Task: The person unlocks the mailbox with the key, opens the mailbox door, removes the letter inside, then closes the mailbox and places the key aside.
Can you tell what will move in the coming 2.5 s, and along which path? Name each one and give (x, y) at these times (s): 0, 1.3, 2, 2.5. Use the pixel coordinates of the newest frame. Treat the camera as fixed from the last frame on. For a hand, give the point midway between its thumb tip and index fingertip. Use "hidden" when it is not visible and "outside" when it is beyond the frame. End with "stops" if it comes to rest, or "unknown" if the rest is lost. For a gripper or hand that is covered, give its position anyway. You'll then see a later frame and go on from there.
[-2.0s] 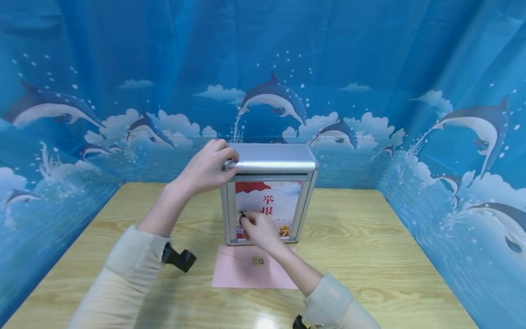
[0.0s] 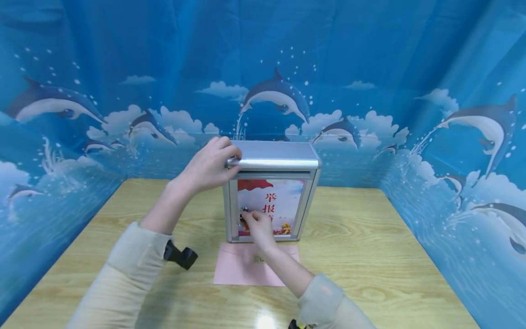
small key with black head: (243, 217) (265, 246) (298, 254) (310, 260)
right hand: (241, 218) (267, 248) (302, 257) (312, 261)

